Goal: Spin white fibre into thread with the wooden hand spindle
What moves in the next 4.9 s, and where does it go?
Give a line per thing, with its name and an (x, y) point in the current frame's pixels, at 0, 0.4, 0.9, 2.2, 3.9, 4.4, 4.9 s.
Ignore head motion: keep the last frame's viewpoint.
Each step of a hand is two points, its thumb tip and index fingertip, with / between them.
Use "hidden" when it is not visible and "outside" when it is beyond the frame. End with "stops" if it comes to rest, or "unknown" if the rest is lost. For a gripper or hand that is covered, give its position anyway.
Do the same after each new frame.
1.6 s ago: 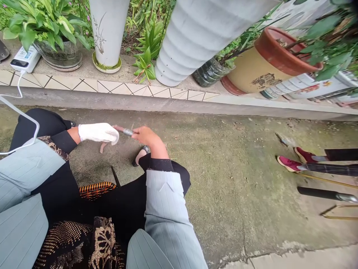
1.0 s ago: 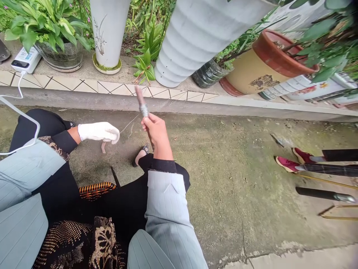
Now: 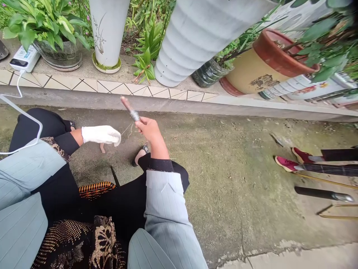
wooden spindle wound with thread: (135, 116) (122, 136) (121, 150) (134, 121) (133, 120) (127, 140) (129, 133)
left hand: (118, 142)/(116, 146) (116, 134)/(113, 136) (115, 142)/(112, 145) (119, 144)/(114, 148) (121, 143)/(115, 148) (120, 134)/(114, 140) (120, 135)/(113, 141)
right hand: (136, 123)/(133, 124) (128, 144)/(128, 145) (128, 152)/(130, 154) (136, 127)/(136, 129) (137, 127)/(137, 129) (132, 147)/(130, 147) (135, 139)/(135, 141)

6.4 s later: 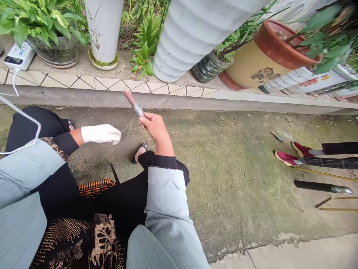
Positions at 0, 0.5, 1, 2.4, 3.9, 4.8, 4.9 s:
wooden spindle wound with thread: (138, 111) (121, 147) (126, 131) (136, 111) (120, 150) (125, 140) (131, 124)
curved wooden stick: hidden (105, 140) (110, 146) (101, 146) (101, 145) (100, 148) (105, 145)
left hand: (120, 139)/(114, 144) (118, 132)/(112, 136) (118, 138)/(112, 142) (120, 135)/(116, 141) (116, 124)/(111, 128) (117, 123)/(112, 128) (119, 126)/(114, 131)
right hand: (139, 118)/(138, 123) (129, 150)/(128, 150) (132, 136)/(133, 139) (138, 120)/(137, 123) (129, 153)/(131, 154) (131, 146)/(130, 145) (134, 132)/(133, 134)

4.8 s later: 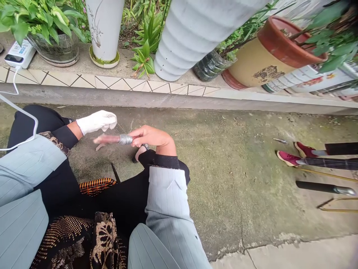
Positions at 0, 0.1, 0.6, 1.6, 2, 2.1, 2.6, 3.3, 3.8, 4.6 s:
wooden spindle wound with thread: (125, 139) (131, 122) (129, 126) (126, 142) (150, 104) (153, 102) (122, 146) (130, 127) (131, 119) (133, 120)
curved wooden stick: (101, 146) (105, 143) (103, 144) (103, 146) (101, 144) (101, 146) (117, 143) (100, 144) (103, 142) hidden
left hand: (118, 122)/(113, 127) (119, 124)/(114, 130) (120, 133)/(113, 137) (119, 135)/(114, 138) (121, 135)/(117, 141) (122, 139)/(115, 145) (119, 117)/(112, 130) (119, 133)/(111, 137) (119, 125)/(114, 133) unknown
right hand: (131, 145)/(130, 144) (134, 131)/(134, 133) (134, 133)/(134, 135) (133, 145)/(136, 147) (147, 114)/(143, 118) (150, 109)/(147, 115) (131, 149)/(133, 150) (135, 132)/(136, 134) (135, 128)/(133, 129) (138, 128)/(135, 130)

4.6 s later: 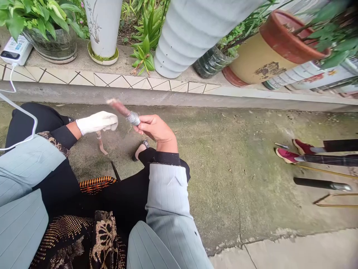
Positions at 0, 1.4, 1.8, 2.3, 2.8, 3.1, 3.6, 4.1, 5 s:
wooden spindle wound with thread: (133, 118) (126, 137) (133, 113) (125, 141) (141, 102) (127, 130) (131, 113) (123, 144) (122, 143)
curved wooden stick: hidden (99, 149) (100, 146) (107, 141) (105, 140) (111, 141) (101, 145) (110, 138) (106, 138)
right hand: (138, 126)/(136, 128) (135, 140)/(135, 142) (136, 122)/(133, 123) (132, 145)/(134, 146) (138, 111)/(136, 116) (133, 134)/(134, 136) (133, 121)/(132, 124) (132, 146)/(133, 147) (131, 147)/(131, 148)

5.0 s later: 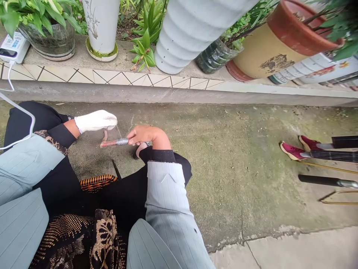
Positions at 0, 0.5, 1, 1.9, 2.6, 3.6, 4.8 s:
wooden spindle wound with thread: (122, 141) (134, 112) (122, 128) (135, 109) (130, 123) (120, 140) (128, 118)
curved wooden stick: (105, 136) (106, 135) (109, 136) (106, 136) (100, 149) (100, 148) (91, 150)
left hand: (116, 124)/(110, 129) (119, 130)/(113, 135) (118, 121)/(111, 125) (119, 124)/(115, 130) (116, 132)/(113, 136) (116, 123)/(114, 128) (115, 136)/(111, 141)
right hand: (130, 145)/(131, 146) (136, 120)/(136, 123) (129, 134)/(125, 134) (136, 120)/(135, 122) (135, 129)/(136, 131) (128, 142)/(128, 143) (131, 125)/(131, 128)

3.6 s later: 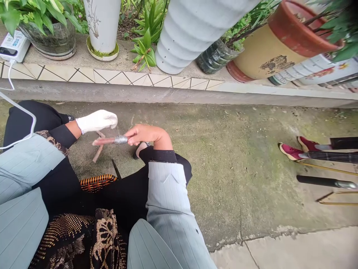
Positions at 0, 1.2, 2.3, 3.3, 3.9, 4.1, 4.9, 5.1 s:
wooden spindle wound with thread: (121, 140) (129, 118) (112, 115) (114, 112) (113, 142) (114, 115) (118, 100) (116, 97)
curved wooden stick: (100, 148) (92, 149) (95, 140) (92, 143) (95, 139) (96, 138) (95, 137) (94, 136)
left hand: (117, 123)/(115, 128) (115, 136)/(111, 141) (107, 117)/(111, 118) (111, 126)/(113, 133) (110, 130)/(108, 135) (108, 122)/(111, 129) (109, 117)/(111, 124) (106, 114)/(109, 121)
right hand: (129, 142)/(129, 143) (132, 125)/(132, 128) (118, 124)/(118, 127) (119, 120)/(120, 124) (121, 144)/(120, 145) (119, 123)/(118, 125) (118, 108)/(120, 112) (117, 105)/(118, 109)

